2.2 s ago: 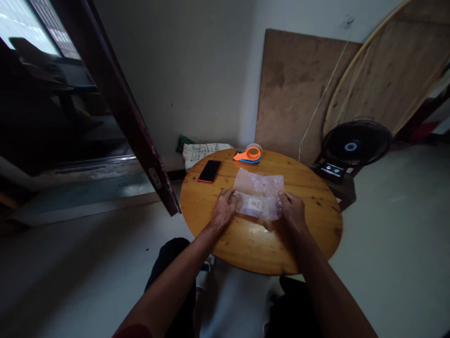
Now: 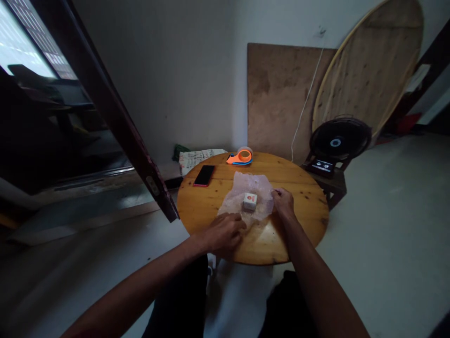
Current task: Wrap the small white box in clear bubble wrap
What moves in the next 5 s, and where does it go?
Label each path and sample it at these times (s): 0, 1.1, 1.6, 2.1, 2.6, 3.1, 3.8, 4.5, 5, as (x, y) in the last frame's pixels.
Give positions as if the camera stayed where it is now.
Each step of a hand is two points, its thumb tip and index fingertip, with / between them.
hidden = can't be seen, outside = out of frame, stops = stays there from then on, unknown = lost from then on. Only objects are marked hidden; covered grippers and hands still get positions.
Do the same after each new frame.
left hand: (239, 236)/(245, 235) (254, 220)/(243, 190) (255, 221)/(245, 191) (255, 221)/(246, 191) (255, 221)/(245, 190) stops
right hand: (272, 190)/(270, 192) (276, 197)/(278, 187) (275, 196)/(277, 188) (275, 196)/(277, 189) stops

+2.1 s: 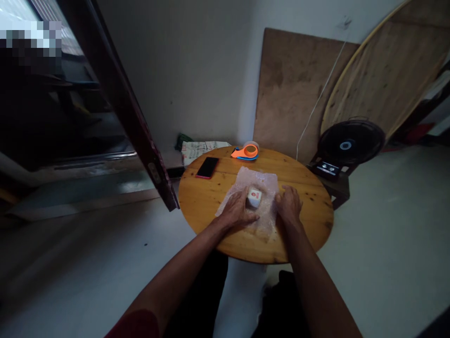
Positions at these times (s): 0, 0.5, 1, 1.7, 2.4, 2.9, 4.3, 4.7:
small white box: (255, 197) (255, 197) (255, 197) (255, 197) (255, 197) (255, 197) (274, 186) (288, 195)
right hand: (280, 195)/(282, 187) (280, 195)/(282, 188) (280, 195)/(281, 188) (279, 195)/(281, 189) (279, 195)/(280, 189) (279, 195)/(280, 190) (275, 190)/(280, 184) (292, 197)/(302, 191)

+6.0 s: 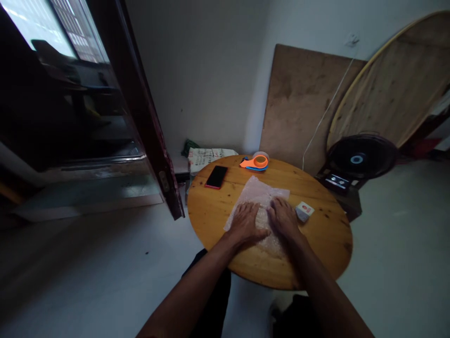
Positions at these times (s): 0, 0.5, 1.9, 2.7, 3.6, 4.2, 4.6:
small white box: (304, 211) (304, 211) (304, 211) (304, 211) (302, 210) (271, 221) (269, 208)
left hand: (269, 233)/(260, 205) (262, 207)/(263, 194) (255, 199)/(253, 193) (270, 231)/(265, 211) (273, 231)/(261, 219) (268, 233)/(263, 199) (260, 217)/(260, 199)
right hand: (271, 206)/(272, 200) (269, 207)/(270, 197) (271, 205)/(273, 199) (273, 205)/(272, 202) (301, 212)/(303, 208) (272, 222)/(264, 214) (264, 216)/(264, 204)

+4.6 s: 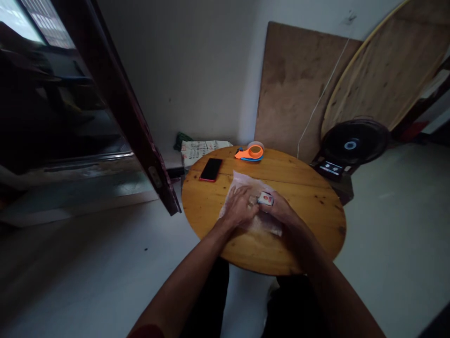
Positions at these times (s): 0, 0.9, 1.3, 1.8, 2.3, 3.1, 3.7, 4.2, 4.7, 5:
small white box: (266, 199) (258, 200) stops
left hand: (257, 208)/(256, 190) (240, 199)/(244, 186) (245, 196)/(247, 188) (249, 204)/(255, 189) (250, 206)/(257, 193) (250, 205)/(258, 190) (251, 206)/(259, 191) (249, 206)/(250, 184) (245, 208)/(252, 205) (246, 232)/(247, 231)

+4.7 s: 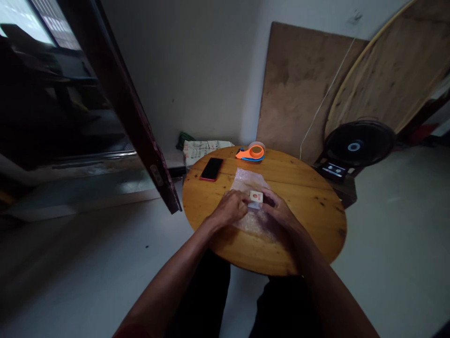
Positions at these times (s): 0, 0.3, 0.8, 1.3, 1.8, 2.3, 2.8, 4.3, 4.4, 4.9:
clear bubble wrap sheet: (254, 208) (252, 207) (253, 201) (257, 193) stops
left hand: (244, 208)/(251, 205) (244, 232)/(245, 231) (246, 217)/(247, 220) (252, 190)/(255, 190) (255, 195)/(251, 194) (256, 195)/(251, 196) (256, 196)/(251, 197) (257, 198)/(254, 193) (256, 196)/(252, 193) (247, 199)/(246, 194)
right hand: (259, 205)/(258, 190) (259, 205)/(257, 192) (261, 200)/(257, 190) (266, 197)/(265, 192) (266, 196)/(265, 194) (267, 198)/(270, 201) (268, 199)/(270, 201) (258, 205)/(255, 202) stops

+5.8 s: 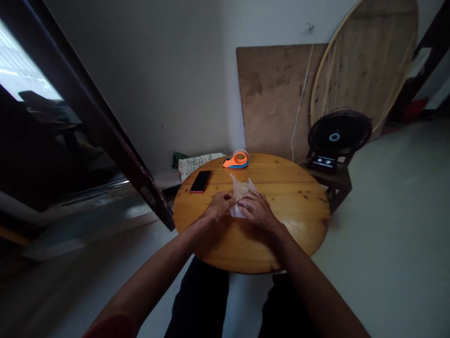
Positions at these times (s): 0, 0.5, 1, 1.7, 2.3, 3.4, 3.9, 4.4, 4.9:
clear bubble wrap sheet: (240, 196) (243, 194) (248, 198) (245, 197) (236, 192) (231, 192) (233, 193) (241, 196) (240, 196)
left hand: (237, 201)/(234, 202) (238, 211)/(243, 214) (241, 210)/(244, 209) (241, 212)/(245, 210) (241, 211)/(244, 211) (239, 206)/(236, 206) (237, 207)/(236, 208) (237, 209)/(238, 208) (238, 210)/(245, 206)
right hand: (241, 208)/(238, 207) (245, 207)/(241, 195) (258, 197)/(255, 196) (256, 207)/(264, 200) (245, 201)/(248, 197) (244, 208)/(238, 201) (243, 199)/(243, 193) (250, 197)/(246, 193) unknown

